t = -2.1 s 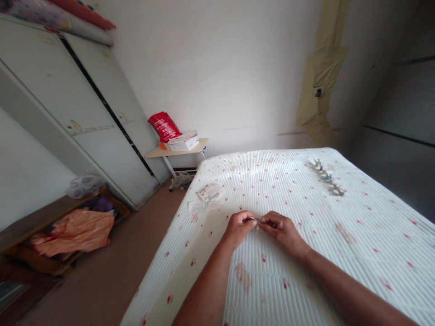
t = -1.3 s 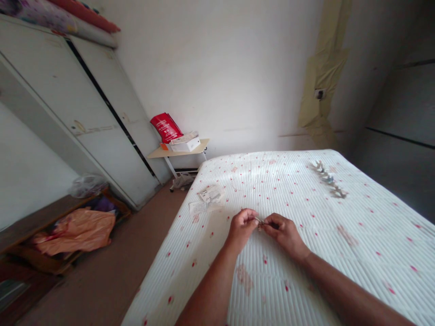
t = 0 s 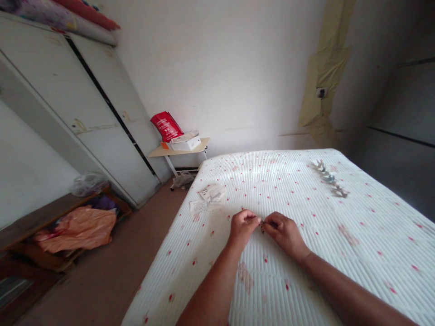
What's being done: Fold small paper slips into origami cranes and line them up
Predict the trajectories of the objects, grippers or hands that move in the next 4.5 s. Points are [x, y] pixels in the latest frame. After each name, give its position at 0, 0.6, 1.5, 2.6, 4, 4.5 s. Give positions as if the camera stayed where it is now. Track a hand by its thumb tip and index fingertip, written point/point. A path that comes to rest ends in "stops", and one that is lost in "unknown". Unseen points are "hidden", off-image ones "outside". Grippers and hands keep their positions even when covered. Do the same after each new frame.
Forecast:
small folded paper slip: [262, 225] [261, 225] [261, 224] [263, 218] [274, 225] [276, 227]
left hand: [260, 219]/[258, 222] [258, 218]/[258, 221] [258, 218]/[257, 221] [260, 221]/[257, 207] [271, 228]/[270, 220] [271, 227]/[275, 230]
right hand: [266, 224]/[266, 229] [266, 223]/[266, 229] [265, 223]/[266, 228] [273, 219]/[270, 220] [283, 233]/[281, 235] [287, 235]/[281, 232]

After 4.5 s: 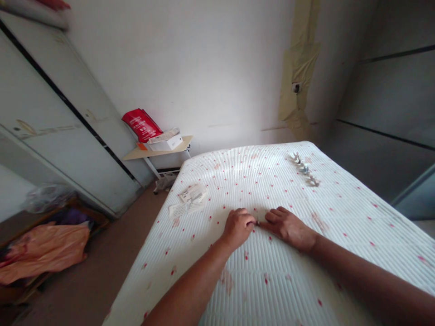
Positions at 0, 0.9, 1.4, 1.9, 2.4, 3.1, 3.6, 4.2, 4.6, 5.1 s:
left hand: [252, 223]/[256, 226] [247, 228]/[256, 226] [247, 228]/[255, 225] [252, 231]/[253, 232] [251, 231]/[253, 231] [251, 230]/[252, 231] [248, 229]/[252, 228] [247, 228]/[253, 226] [250, 227]/[252, 227] [243, 225]/[254, 220]
right hand: [267, 229]/[261, 227] [279, 218]/[267, 217] [274, 222]/[263, 221] [265, 229]/[256, 229] [259, 224]/[255, 225] [259, 223]/[255, 223] [261, 225]/[259, 227] [261, 229]/[264, 230] [264, 232]/[262, 231] [273, 224]/[265, 222]

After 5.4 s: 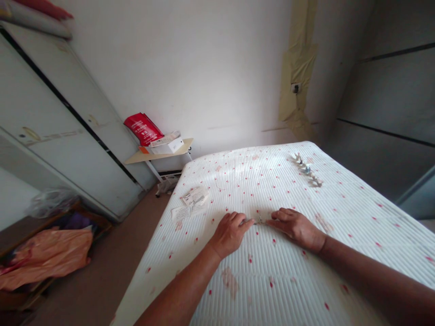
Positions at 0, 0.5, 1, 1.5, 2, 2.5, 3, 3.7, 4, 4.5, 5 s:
left hand: [245, 228]/[255, 222] [252, 224]/[254, 221] [254, 224]/[255, 225] [255, 222]/[255, 223] [253, 220]/[254, 221] [253, 223]/[258, 226] [254, 224]/[256, 226] [252, 223]/[259, 220] [253, 225]/[256, 226] [246, 220]/[251, 215] [252, 222]/[253, 228]

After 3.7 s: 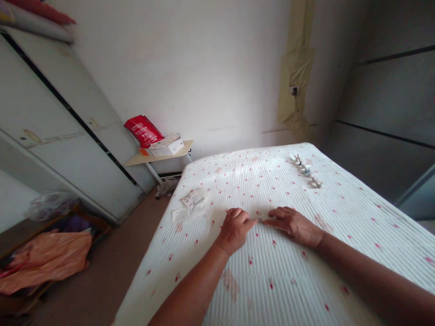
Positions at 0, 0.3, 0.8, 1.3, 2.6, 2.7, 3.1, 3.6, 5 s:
left hand: [252, 224]/[259, 222] [253, 226]/[256, 228] [246, 222]/[251, 216] [252, 224]/[253, 229] [253, 227]/[257, 220] [254, 227]/[257, 219] [255, 227]/[260, 223] [259, 228]/[257, 234] [261, 232]/[264, 234]
right hand: [274, 227]/[262, 223] [273, 230]/[261, 226] [274, 232]/[260, 226] [278, 233]/[269, 230] [279, 225]/[267, 223] [280, 224]/[268, 221] [280, 224]/[267, 224] [269, 231]/[263, 231] [272, 231]/[264, 228]

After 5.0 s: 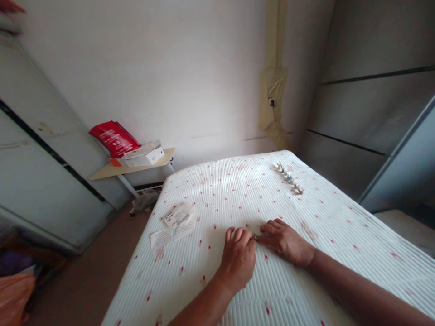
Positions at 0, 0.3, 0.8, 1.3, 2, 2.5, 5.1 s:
left hand: [252, 247]/[255, 250] [253, 250]/[258, 243] [251, 250]/[256, 242] [242, 242]/[247, 238] [248, 240]/[249, 237] [248, 241]/[249, 237] [243, 241]/[247, 239]
right hand: [263, 245]/[255, 242] [266, 239]/[257, 237] [268, 237]/[257, 235] [275, 223]/[269, 226] [264, 239]/[257, 240] [268, 236]/[257, 237] [292, 250]/[291, 257]

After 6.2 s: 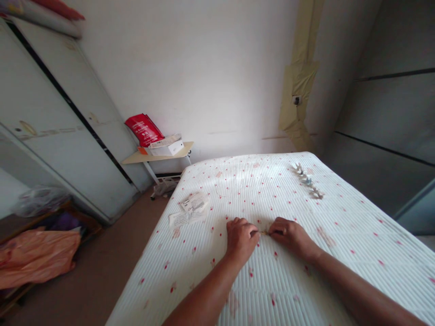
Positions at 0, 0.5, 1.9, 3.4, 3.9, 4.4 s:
left hand: [259, 235]/[258, 235] [259, 233]/[261, 234] [260, 231]/[263, 234] [259, 231]/[262, 230] [258, 230]/[262, 229] [260, 235]/[267, 235]

